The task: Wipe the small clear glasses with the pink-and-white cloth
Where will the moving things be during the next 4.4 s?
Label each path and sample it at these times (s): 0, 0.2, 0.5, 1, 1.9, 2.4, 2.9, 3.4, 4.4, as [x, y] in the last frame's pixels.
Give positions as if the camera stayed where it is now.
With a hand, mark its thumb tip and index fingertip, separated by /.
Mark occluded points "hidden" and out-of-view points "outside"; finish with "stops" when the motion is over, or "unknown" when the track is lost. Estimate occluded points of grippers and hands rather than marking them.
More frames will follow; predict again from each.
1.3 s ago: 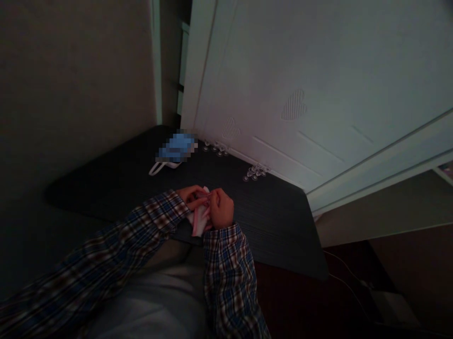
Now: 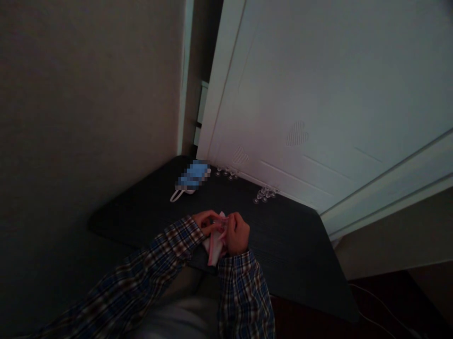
pink-and-white cloth: [215, 242] [218, 238] [220, 234] [217, 239] [215, 243] [216, 235] [215, 233] [230, 222] [235, 221]
small clear stemmed glass: hidden hidden hidden [225, 218] [225, 220] [259, 214] [273, 204] [299, 208] [299, 213]
left hand: [221, 226]/[221, 221] [223, 233]/[219, 224] [222, 227]/[220, 224] [219, 217]/[215, 215] [221, 235]/[224, 216] [216, 216]/[214, 221] [213, 214]/[212, 209] [232, 208]/[231, 208] [239, 205]/[238, 202]
right hand: [233, 216]/[227, 222] [236, 215]/[230, 221] [241, 215]/[234, 219] [235, 216]/[228, 216] [230, 216]/[229, 216] [269, 212]/[268, 213] [278, 202]/[281, 203] [298, 212]/[296, 214] [289, 211]/[292, 217]

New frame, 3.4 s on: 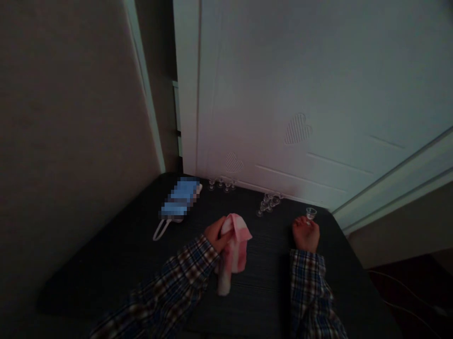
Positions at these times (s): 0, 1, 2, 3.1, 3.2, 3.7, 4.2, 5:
pink-and-white cloth: [234, 249] [239, 249] [239, 248] [242, 238] [242, 238] [241, 238] [241, 238] [240, 234]
small clear stemmed glass: [311, 215] [312, 222] [299, 207] [291, 206] [290, 207] [292, 213] stops
left hand: [233, 231]/[232, 230] [241, 225]/[240, 221] [236, 225]/[241, 225] [239, 222]/[242, 208] [240, 222]/[242, 208] [239, 222]/[242, 210] [238, 221]/[241, 210] [234, 219]/[238, 206]
right hand: [310, 219]/[308, 222] [300, 219]/[305, 226] [300, 213]/[301, 209] [286, 210]/[286, 209] [287, 211]/[287, 209] [285, 212]/[288, 212] [286, 214]/[290, 211] [287, 217]/[295, 212]

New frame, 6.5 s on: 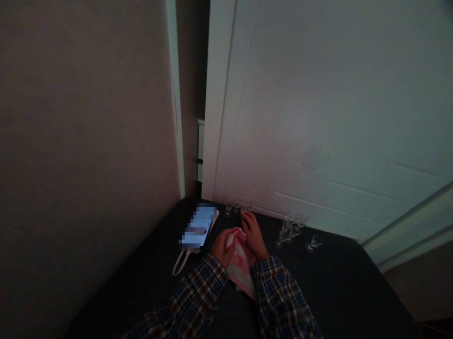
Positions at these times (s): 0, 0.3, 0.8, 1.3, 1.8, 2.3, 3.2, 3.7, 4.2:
pink-and-white cloth: [240, 259] [241, 260] [245, 264] [251, 267] [254, 275] [248, 283] [255, 275] [252, 260] [247, 254]
small clear stemmed glass: [245, 212] [257, 223] [255, 245] [252, 255] [252, 257] hidden hidden hidden hidden
left hand: [235, 242]/[236, 230] [236, 240]/[236, 230] [239, 250]/[242, 229] [250, 265]/[242, 231] [253, 273]/[252, 246] [253, 265]/[251, 251] [255, 262]/[256, 248] [253, 256]/[252, 239] [249, 253]/[249, 239]
right hand: [244, 222]/[240, 213] [260, 240]/[253, 232] [259, 251]/[255, 254] [261, 253]/[254, 253] [260, 252]/[253, 256] [256, 256]/[253, 255] [263, 248]/[258, 246] [257, 247]/[256, 256] [249, 248]/[249, 250]

